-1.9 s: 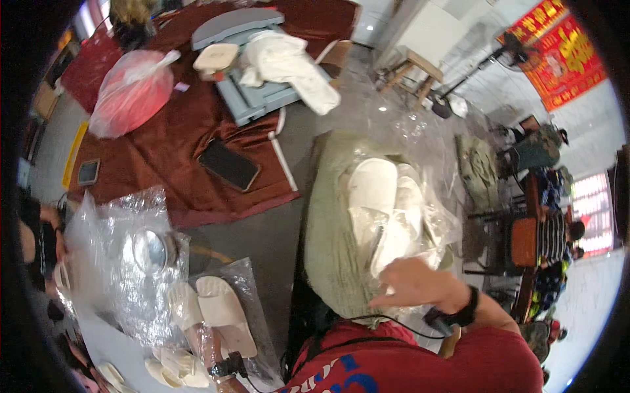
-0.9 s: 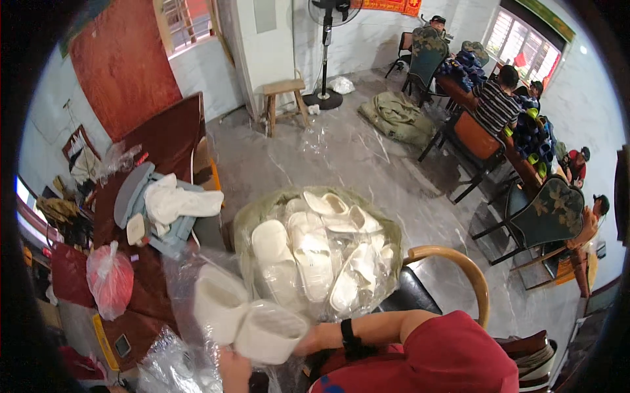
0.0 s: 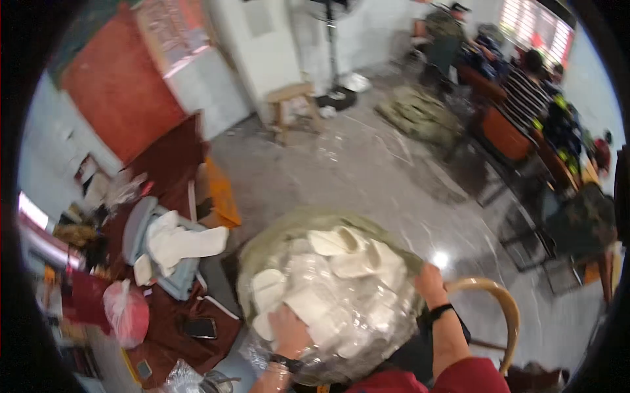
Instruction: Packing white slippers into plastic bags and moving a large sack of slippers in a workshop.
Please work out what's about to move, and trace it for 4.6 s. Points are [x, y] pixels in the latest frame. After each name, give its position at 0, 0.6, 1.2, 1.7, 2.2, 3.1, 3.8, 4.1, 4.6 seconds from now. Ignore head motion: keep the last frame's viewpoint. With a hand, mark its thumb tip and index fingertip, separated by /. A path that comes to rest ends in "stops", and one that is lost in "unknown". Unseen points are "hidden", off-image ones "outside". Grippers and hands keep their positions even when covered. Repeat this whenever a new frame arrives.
large green woven sack: [330, 290] [329, 280] [325, 284] [329, 286] [327, 292] [333, 288] [328, 284] [322, 279] [320, 260]
pair of white slippers in a clear plastic bag: [310, 316] [305, 322] [299, 341] [299, 341] [299, 341] [307, 337] [313, 327] [309, 322] [297, 299]
left hand: [305, 327]/[300, 311] [314, 329]/[308, 318] [279, 347]/[284, 340] [325, 335]/[322, 326] [286, 333]/[281, 327] [274, 336]/[272, 332] [252, 318]/[250, 312] [241, 306]/[238, 297] [204, 306]/[195, 289]
right hand: [417, 275]/[423, 268] [417, 285]/[419, 284] [417, 265]/[419, 265] [415, 267]/[418, 267] [395, 277]/[404, 277] [411, 288]/[418, 284] [418, 292]/[421, 291] [414, 281]/[416, 276] [398, 281]/[391, 274]

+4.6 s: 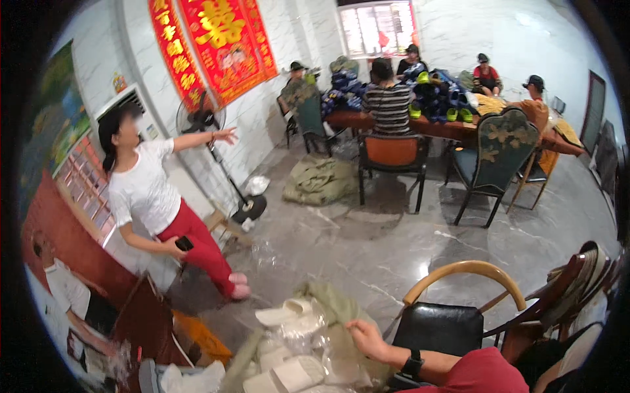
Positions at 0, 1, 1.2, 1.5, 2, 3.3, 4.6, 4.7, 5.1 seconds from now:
large green woven sack: [303, 346] [318, 343] [329, 342] [332, 341] [309, 328] [310, 292] [258, 307] [256, 308] [267, 291]
pair of white slippers in a clear plastic bag: [285, 378] [283, 363] [298, 363] [310, 371] [288, 359] [276, 305] [236, 327] [230, 330] [236, 319]
left hand: outside outside outside outside outside/[217, 388] [269, 295]/[266, 290] [182, 322]/[188, 318] [181, 334]/[186, 330] [211, 317]/[214, 319]
right hand: [354, 330]/[346, 328] [352, 345]/[355, 336] [374, 352]/[378, 347] [373, 357]/[376, 357] [339, 348]/[346, 350] [350, 290]/[354, 287] [314, 297]/[321, 299] [303, 295]/[310, 298] [290, 287]/[293, 285]

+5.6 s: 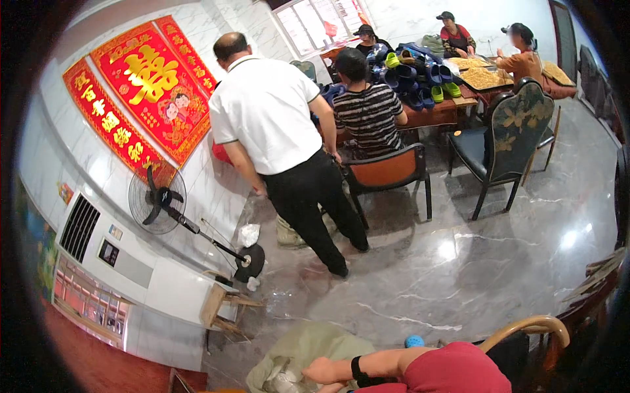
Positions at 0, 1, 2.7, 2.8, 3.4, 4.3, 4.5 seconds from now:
large green woven sack: [305, 359] [307, 328] hidden hidden hidden [495, 244] [509, 220]
left hand: [303, 392]/[306, 392] [308, 351]/[308, 354] [380, 282]/[374, 287] [384, 286]/[379, 291] [425, 259]/[419, 263] [520, 243]/[519, 250] [537, 224]/[537, 232]
right hand: [312, 376]/[311, 373] [335, 339]/[331, 336] [529, 265]/[529, 269] [533, 262]/[532, 267] [569, 192]/[569, 194] [579, 165]/[578, 167] [575, 148]/[574, 149]

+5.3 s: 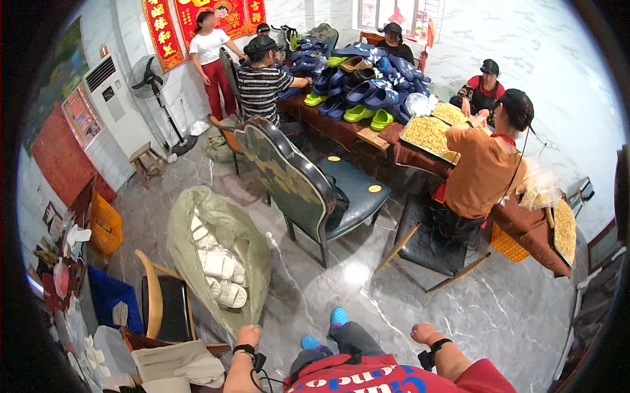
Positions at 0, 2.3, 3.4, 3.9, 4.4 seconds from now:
large green woven sack: [219, 255] [286, 300] [271, 295] [287, 322] [325, 365]
left hand: [257, 330]/[255, 331] outside [310, 389]/[315, 391] [323, 387]/[323, 386] outside
right hand: [411, 334]/[414, 333] [366, 279]/[367, 275] [334, 260]/[333, 259] [367, 290]/[361, 288] [385, 323]/[378, 319]

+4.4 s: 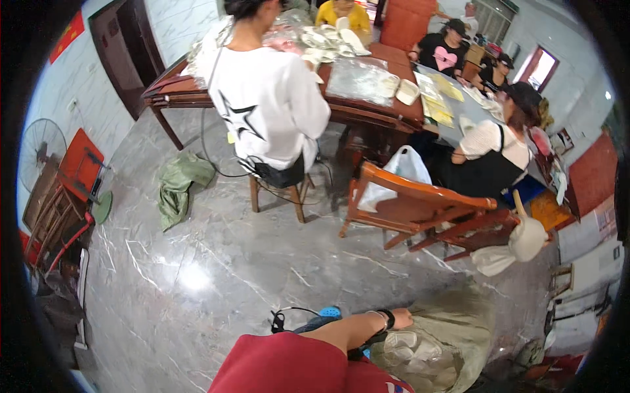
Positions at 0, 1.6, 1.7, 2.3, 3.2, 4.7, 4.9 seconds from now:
large green woven sack: [433, 344] [203, 303] [190, 299] [147, 254] [119, 234] [101, 174] [101, 171]
left hand: [409, 322]/[404, 325] [167, 273]/[168, 274] [155, 270]/[157, 270] [127, 235]/[125, 234] [111, 202]/[113, 201] [121, 142]/[122, 145] [126, 137]/[128, 140]
right hand: [392, 392]/[395, 389] [185, 359]/[193, 363] [171, 353]/[179, 357] [128, 306]/[134, 312] [95, 257]/[98, 262] [89, 162]/[90, 165] [91, 156]/[92, 158]

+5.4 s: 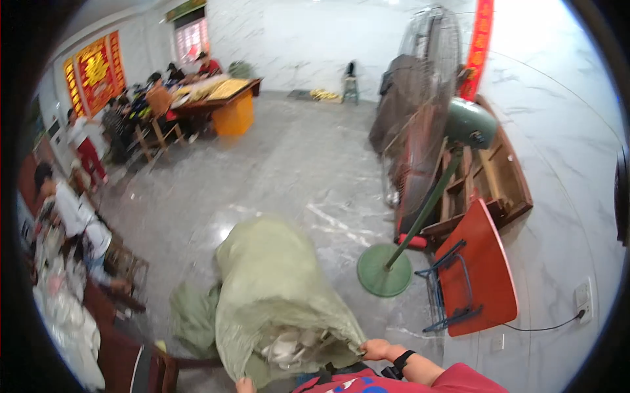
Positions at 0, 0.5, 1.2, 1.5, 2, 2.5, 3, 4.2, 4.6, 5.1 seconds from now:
large green woven sack: [281, 300] [289, 350] outside outside hidden outside outside hidden outside outside
left hand: [251, 372]/[247, 369] outside outside unknown
right hand: [366, 357]/[363, 353] outside outside outside outside outside outside/[396, 392] unknown

